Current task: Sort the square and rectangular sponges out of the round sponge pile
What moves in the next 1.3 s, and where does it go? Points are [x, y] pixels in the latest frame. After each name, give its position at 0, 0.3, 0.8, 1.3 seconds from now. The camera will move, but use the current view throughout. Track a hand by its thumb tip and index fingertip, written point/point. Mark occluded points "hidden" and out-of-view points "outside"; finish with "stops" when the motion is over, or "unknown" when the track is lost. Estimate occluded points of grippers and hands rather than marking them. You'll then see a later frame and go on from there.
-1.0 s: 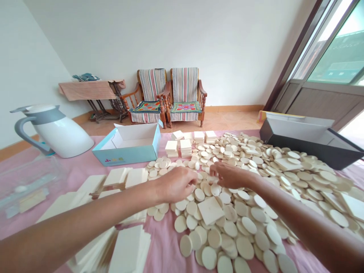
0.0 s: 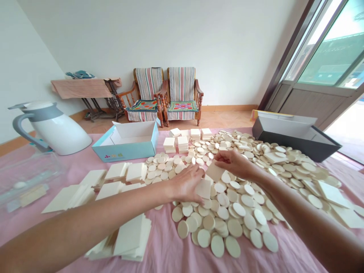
cream square sponge: [204, 188] [205, 191] [206, 190] [186, 139]
cream square sponge: [216, 171] [207, 186] [205, 188] [186, 137]
left hand: [202, 205]/[205, 181] [191, 187]/[190, 170] [168, 180]/[171, 173] [153, 177]/[157, 172]
right hand: [215, 163]/[215, 164] [205, 176]/[204, 178] [206, 200]/[199, 174] [185, 146]/[184, 135]

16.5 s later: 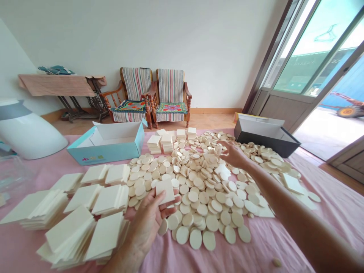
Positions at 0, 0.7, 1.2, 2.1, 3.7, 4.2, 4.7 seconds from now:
cream square sponge: [165, 191] [166, 193] [166, 192] [168, 194] [178, 128] [179, 130] hidden
cream square sponge: hidden [225, 164] [225, 155] [222, 161] [178, 127] stops
right hand: [222, 155]/[218, 145] [226, 169]/[230, 166] [227, 163]/[223, 153] [221, 171]/[217, 158] [179, 134]/[180, 128] [185, 131]/[186, 126] [231, 175]/[224, 167]

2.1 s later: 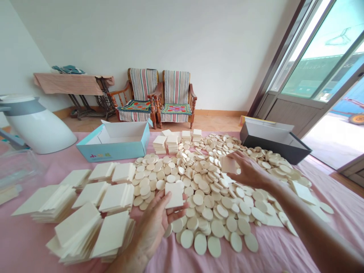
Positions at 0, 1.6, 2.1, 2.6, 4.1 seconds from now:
cream square sponge: [174, 195] [184, 129] [185, 131] hidden hidden
cream square sponge: [229, 165] [185, 128] stops
cream square sponge: hidden hidden hidden [228, 176] [174, 206]
right hand: [227, 174]/[224, 161] [185, 135]/[185, 129] [191, 132]/[192, 127] [238, 179]/[230, 171] [232, 176]/[221, 166]

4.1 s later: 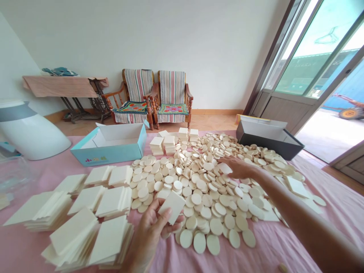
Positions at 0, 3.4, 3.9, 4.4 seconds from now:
cream square sponge: [172, 207] [191, 132] [192, 130] hidden
cream square sponge: [225, 168] [191, 131] stops
right hand: [229, 175]/[218, 165] [194, 139]/[186, 127] [192, 136]/[189, 123] unknown

